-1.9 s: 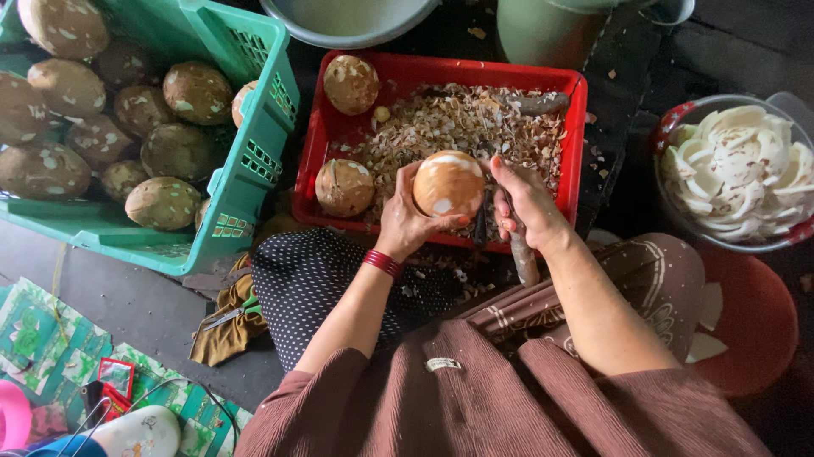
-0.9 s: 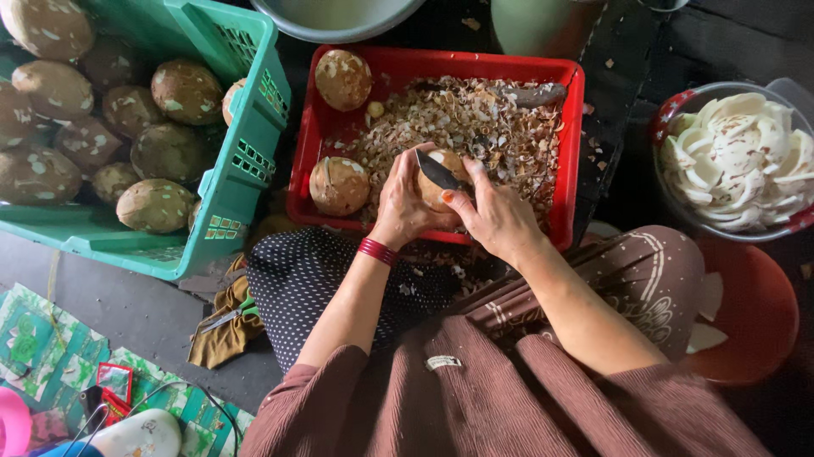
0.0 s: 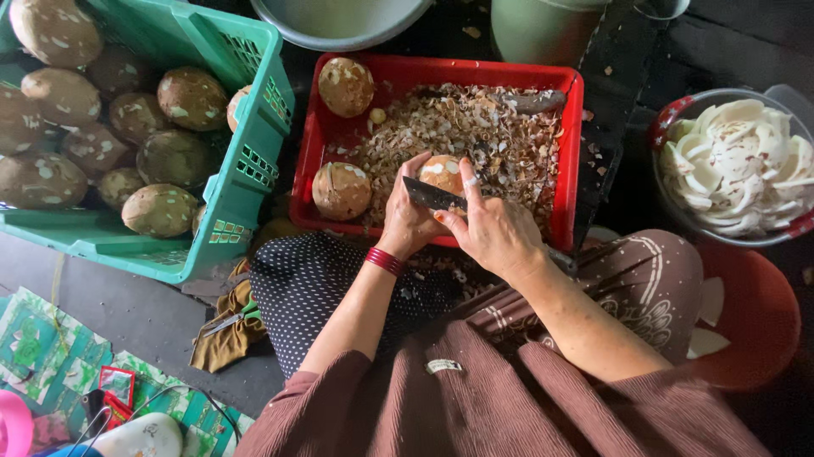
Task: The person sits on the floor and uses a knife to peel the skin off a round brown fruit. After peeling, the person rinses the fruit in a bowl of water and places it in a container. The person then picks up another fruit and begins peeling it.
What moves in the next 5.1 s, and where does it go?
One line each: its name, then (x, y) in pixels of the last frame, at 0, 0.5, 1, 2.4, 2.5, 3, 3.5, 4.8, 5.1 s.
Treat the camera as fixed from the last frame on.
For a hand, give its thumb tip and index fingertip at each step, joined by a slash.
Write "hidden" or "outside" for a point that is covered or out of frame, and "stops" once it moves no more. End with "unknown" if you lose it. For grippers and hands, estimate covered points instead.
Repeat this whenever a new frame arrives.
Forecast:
knife with wooden handle: (455, 204) (515, 241) (513, 242) (493, 194) (470, 201) (510, 243) (460, 210) (507, 161) (507, 150)
metal peeler with dark handle: (481, 223) (481, 223) (481, 223) (481, 223) (481, 223) (481, 223) (481, 223) (481, 223) (481, 191)
left hand: (462, 220)/(427, 155) (465, 221)/(435, 155) (447, 221)/(416, 155) (458, 221)/(424, 148) (458, 222)/(429, 151) (459, 229)/(420, 150) (457, 219)/(413, 153) outside (455, 364)/(459, 327)
right hand: (443, 210)/(469, 157) (465, 157)/(465, 178) (476, 160)/(476, 176) (469, 181)/(481, 155) (449, 198)/(480, 152) (479, 163)/(475, 173) (439, 202)/(467, 149) (512, 151)/(506, 144) (468, 214)/(473, 169)

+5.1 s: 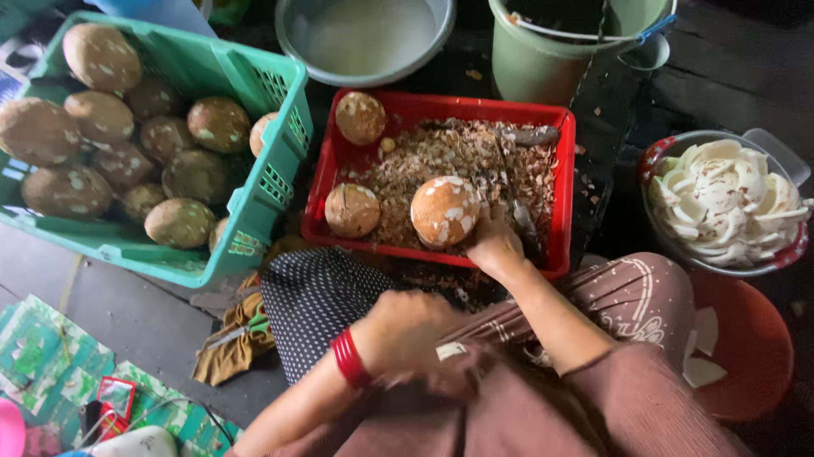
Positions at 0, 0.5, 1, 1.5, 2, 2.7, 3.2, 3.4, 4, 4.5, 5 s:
metal peeler with dark handle: (485, 203) (495, 183) (471, 176) (469, 164) (452, 194) (470, 165) (429, 187) (472, 162) (429, 190) (461, 187) (481, 168)
left hand: (458, 372)/(461, 339) (469, 242)/(432, 169) (466, 237)/(425, 178) (463, 238)/(424, 187) (454, 221)/(431, 170) (468, 245)/(446, 176) (462, 217)/(446, 170) (458, 244)/(454, 180) (459, 220)/(445, 175) (465, 235)/(443, 174) (460, 243)/(451, 184)
right hand: (470, 237)/(475, 196) (500, 197)/(504, 180) (475, 178)/(466, 180) (461, 184)/(456, 182) (453, 207)/(457, 189) (466, 184)/(465, 186) (450, 196)/(458, 175) (471, 181)/(461, 178) (450, 195)/(466, 183) (457, 191)/(458, 186) (485, 170)/(466, 169)

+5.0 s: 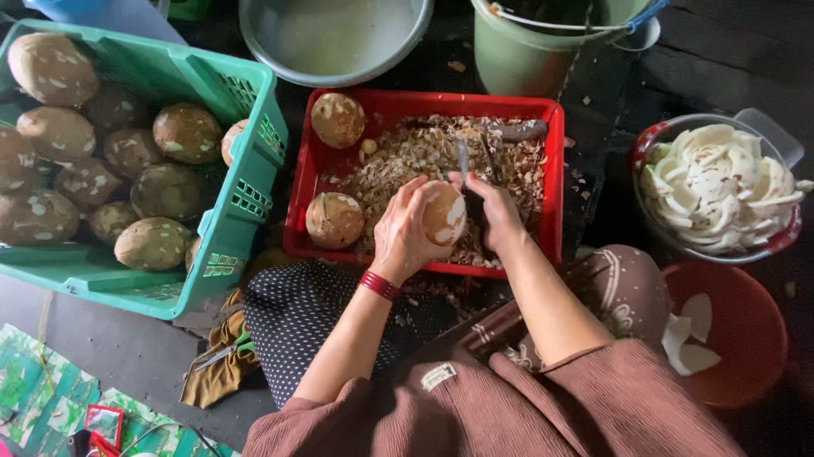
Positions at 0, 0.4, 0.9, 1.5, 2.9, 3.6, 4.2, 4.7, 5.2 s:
metal peeler with dark handle: (466, 175) (456, 175) (453, 168) (448, 163) (458, 184) (452, 160) (439, 179) (419, 214) (454, 188)
left hand: (449, 248)/(436, 188) (460, 240)/(430, 180) (458, 238)/(436, 180) (452, 237)/(440, 181) (451, 242)/(430, 180) (455, 243)/(431, 180) (463, 242)/(425, 178) (452, 216)/(426, 165) (459, 233)/(424, 175)
right hand: (471, 169)/(451, 168) (442, 173)/(451, 167) (446, 181)/(442, 183) (458, 180)/(460, 176) (447, 185)/(447, 193) (448, 174)/(441, 183) (434, 191)/(435, 182) (431, 204)/(440, 186) (444, 185)/(447, 173)

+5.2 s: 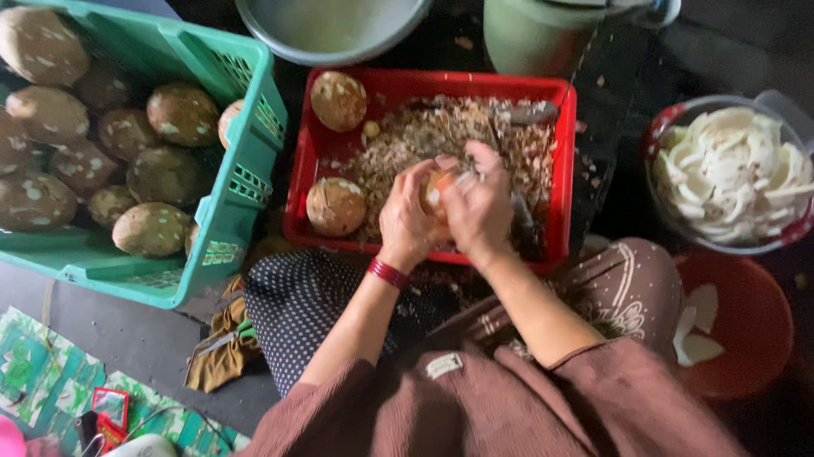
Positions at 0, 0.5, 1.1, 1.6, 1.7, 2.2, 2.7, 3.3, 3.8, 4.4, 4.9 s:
metal peeler with dark handle: (460, 178) (420, 206) (469, 159) (468, 181) (419, 208) (463, 165) (478, 152) (465, 168) (481, 155) (448, 170) (458, 153)
left hand: (465, 223)/(430, 164) (446, 212)/(421, 161) (460, 238)/(439, 167) (455, 234)/(432, 167) (453, 206)/(436, 155) (457, 237)/(437, 167) (444, 232)/(449, 166) (456, 222)/(434, 161) (456, 238)/(445, 163) (458, 216)/(432, 160) (456, 227)/(423, 160)
right hand: (450, 175)/(454, 162) (435, 194)/(443, 174) (465, 167)/(456, 168) (454, 182)/(449, 170) (430, 209)/(434, 189) (450, 173)/(455, 156) (471, 154)/(465, 150) (452, 176)/(451, 164) (471, 165)/(463, 165) (442, 178)/(446, 167) (458, 173)/(453, 168)

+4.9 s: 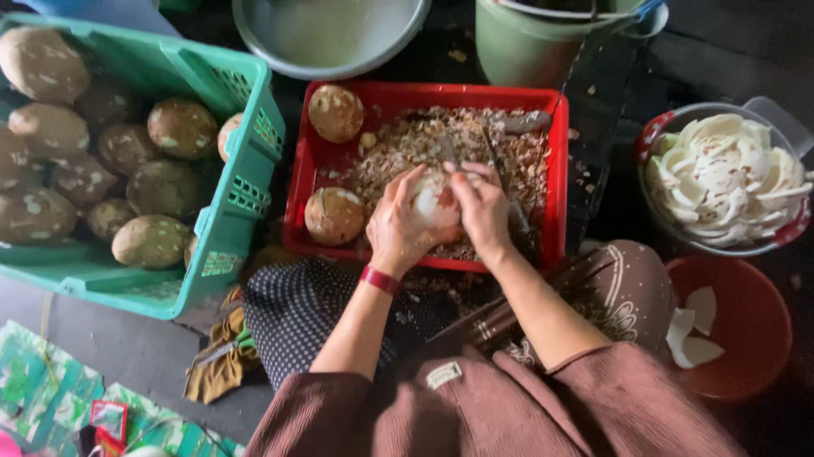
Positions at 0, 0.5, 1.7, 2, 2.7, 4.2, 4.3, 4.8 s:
metal peeler with dark handle: (453, 160) (409, 193) (461, 166) (468, 162) (426, 183) (479, 157) (472, 165) (468, 158)
left hand: (452, 232)/(419, 167) (444, 208)/(428, 166) (453, 239)/(425, 175) (454, 250)/(424, 171) (458, 223)/(432, 170) (459, 232)/(437, 178) (468, 232)/(431, 177) (465, 245)/(423, 180)
right hand: (453, 180)/(448, 175) (432, 203)/(432, 180) (466, 169)/(455, 168) (473, 173)/(461, 164) (450, 185)/(463, 166) (482, 160)/(470, 162) (477, 174)/(462, 174) (472, 170)/(459, 168)

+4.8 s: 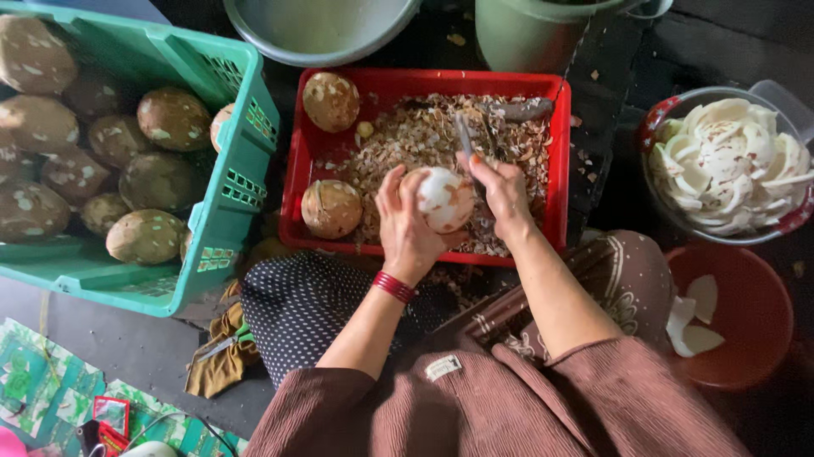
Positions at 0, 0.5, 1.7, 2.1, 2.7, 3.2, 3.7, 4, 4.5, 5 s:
round brown coconut with white patches: (443, 199) (435, 190) (440, 196) (428, 196) (427, 190) (439, 196) (436, 187) (442, 196) stops
metal peeler with dark handle: (468, 147) (416, 189) (469, 150) (448, 162) (423, 178) (450, 151) (448, 163) (451, 156) (451, 144) (564, 154)
left hand: (465, 236)/(422, 170) (449, 203)/(426, 157) (450, 229)/(438, 173) (450, 222)/(414, 162) (454, 199)/(420, 159) (457, 221)/(439, 163) (456, 219)/(427, 158) (446, 226)/(440, 163) (448, 220)/(434, 155) (453, 221)/(435, 155)
right hand: (472, 160)/(458, 158) (433, 191)/(438, 174) (464, 162)/(457, 171) (459, 174)/(447, 176) (441, 170)/(440, 159) (448, 169)/(436, 166) (448, 162)/(459, 149) (446, 151)/(447, 169) (457, 157)/(449, 154) (582, 184)/(534, 153)

